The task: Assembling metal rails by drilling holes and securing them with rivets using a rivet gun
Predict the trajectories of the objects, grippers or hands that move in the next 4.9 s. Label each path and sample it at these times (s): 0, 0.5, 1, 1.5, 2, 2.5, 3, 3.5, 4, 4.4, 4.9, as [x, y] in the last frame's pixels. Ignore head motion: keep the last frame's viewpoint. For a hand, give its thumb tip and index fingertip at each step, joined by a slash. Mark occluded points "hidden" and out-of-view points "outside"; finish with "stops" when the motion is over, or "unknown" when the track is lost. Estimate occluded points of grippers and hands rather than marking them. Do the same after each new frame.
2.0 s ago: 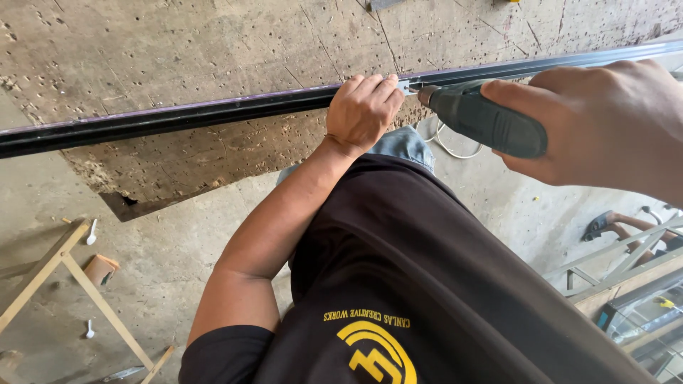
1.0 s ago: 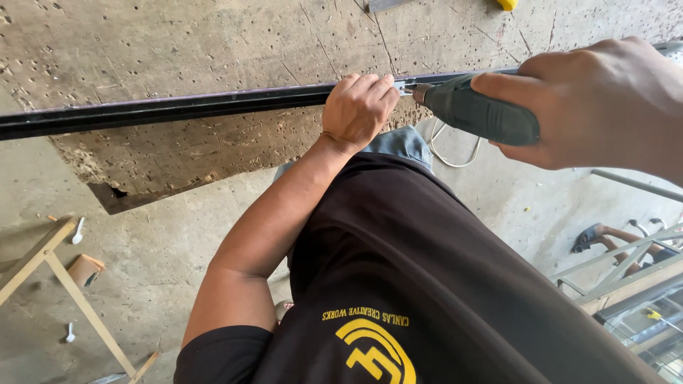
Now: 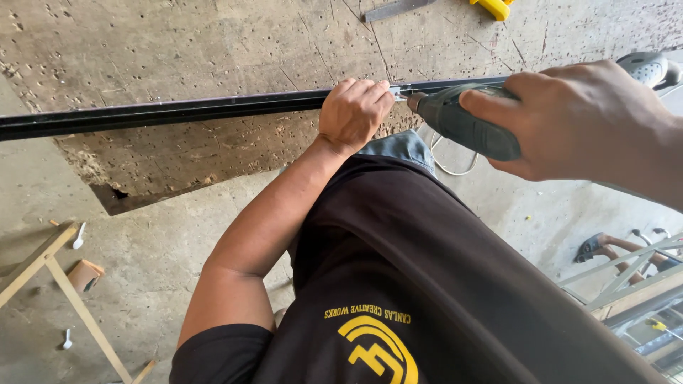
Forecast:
teal electric drill: [467, 121] [561, 72] [551, 91] [563, 125] [592, 129] [611, 104] [589, 117] [541, 165] [488, 162] [517, 168] [530, 179]
left hand: [388, 91]/[387, 96] [385, 90]/[389, 92] [402, 101]/[389, 82] [385, 55]/[373, 53] outside outside outside [348, 135]/[384, 94] [284, 225]/[291, 204] [331, 273]/[364, 206] [351, 242]/[369, 213]
right hand: [494, 155]/[471, 91] [569, 118]/[572, 29] [547, 129]/[575, 63] [552, 165]/[598, 112] [576, 166]/[620, 131] [598, 134]/[634, 100] [572, 157]/[615, 111] [536, 219]/[584, 146] [499, 219]/[534, 138] [522, 224]/[573, 151] [533, 231]/[579, 158]

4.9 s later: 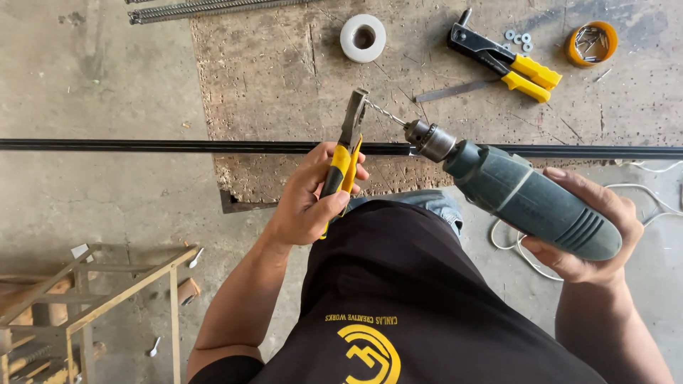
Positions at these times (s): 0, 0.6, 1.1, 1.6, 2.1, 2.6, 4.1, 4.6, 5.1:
teal electric drill: [521, 194] [535, 191] [497, 177] [456, 145] [453, 141] [456, 139] hidden [573, 95] [536, 122]
yellow-handled pliers: [346, 153] [273, 73] [275, 101] [275, 101] [275, 101] [275, 101] [275, 101] [275, 101] [303, 71]
small silver metal bracket: [429, 149] [429, 149] [429, 149] hidden hidden hidden hidden [477, 74] [447, 59]
left hand: [345, 192]/[363, 180] [268, 96]/[261, 90] [392, 151]/[395, 116] [407, 149]/[429, 144] [411, 141]/[431, 143] [412, 143]/[428, 145] [392, 161]/[383, 152] [369, 112]/[341, 112] [288, 82]/[293, 98]
right hand: [530, 244]/[563, 177] [533, 231]/[565, 184] [506, 206]/[513, 159] [463, 168]/[466, 146] [463, 163]/[466, 147] [464, 162]/[463, 138] unknown

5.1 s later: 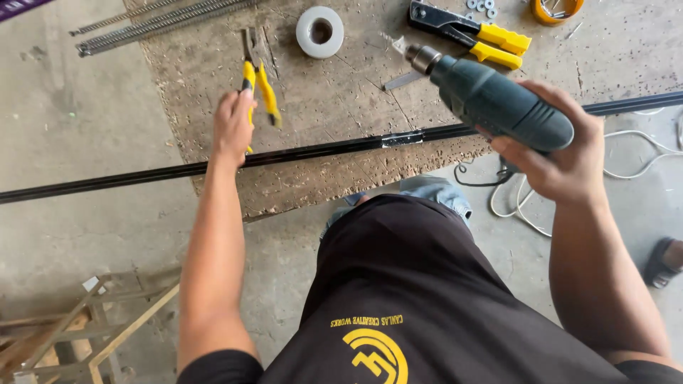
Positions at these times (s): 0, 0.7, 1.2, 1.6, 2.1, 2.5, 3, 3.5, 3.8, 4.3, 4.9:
teal electric drill: [494, 101] [479, 133] [473, 122] [491, 130] [499, 152] [516, 174] [497, 191] [562, 178] [526, 192] [515, 183] [488, 175]
yellow-handled pliers: [255, 81] [310, 175] [280, 107] [287, 104] [282, 116] [282, 116] [282, 116] [282, 116] [282, 116] [298, 104] [274, 226]
small silver metal bracket: [399, 45] [345, 76] [358, 60] [388, 64] [373, 95] [380, 101] [389, 100] [355, 88] [368, 94] stops
left hand: [246, 93]/[255, 108] [315, 199]/[326, 150] [297, 120]/[281, 131] [306, 110]/[285, 99] [377, 117]/[376, 101] [376, 115]/[382, 108] [374, 104]/[393, 106] [363, 94]/[354, 89] [324, 81]/[325, 67] [287, 119]/[277, 105] [304, 208]/[313, 201]
right hand: [496, 143]/[519, 87] [514, 189]/[526, 114] [486, 170]/[506, 107] [501, 178]/[522, 121] [538, 202]/[525, 134] [524, 223]/[559, 156] [531, 195]/[528, 196] [550, 224]/[606, 174] [523, 230]/[559, 189] [514, 223]/[545, 180] [509, 227]/[529, 160]

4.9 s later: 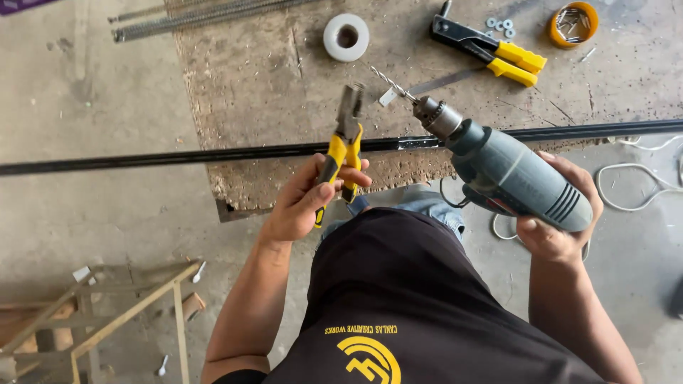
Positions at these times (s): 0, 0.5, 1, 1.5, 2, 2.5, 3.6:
teal electric drill: [509, 174] [465, 168] [483, 172] [482, 173] [550, 181] [542, 198] [486, 161]
yellow-handled pliers: [344, 149] [311, 169] [339, 158] [349, 142] [245, 79] [290, 98] [277, 113]
left hand: [331, 188]/[338, 183] [319, 203]/[330, 196] [330, 197]/[339, 191] [336, 178]/[340, 172] [236, 95]/[254, 91] [293, 116]/[279, 107] [379, 159]/[365, 149]
right hand: [529, 224]/[550, 161] [487, 220]/[510, 155] [502, 221]/[527, 157] [485, 206]/[514, 172] [547, 231]/[599, 183] [542, 224]/[562, 184] [498, 183]/[494, 142]

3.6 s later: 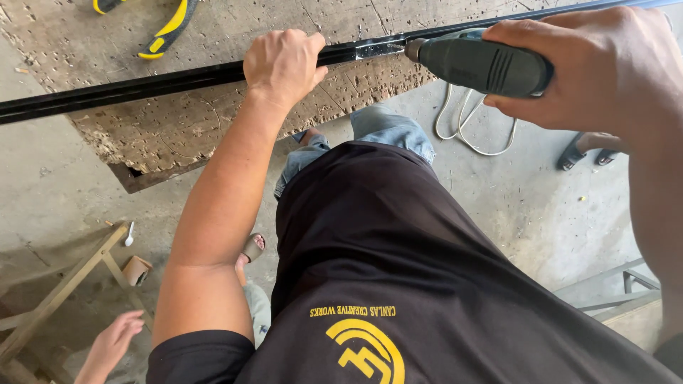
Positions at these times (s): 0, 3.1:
left hand: [325, 70]/[306, 57] [315, 81]/[308, 60]
right hand: [493, 94]/[493, 35] outside

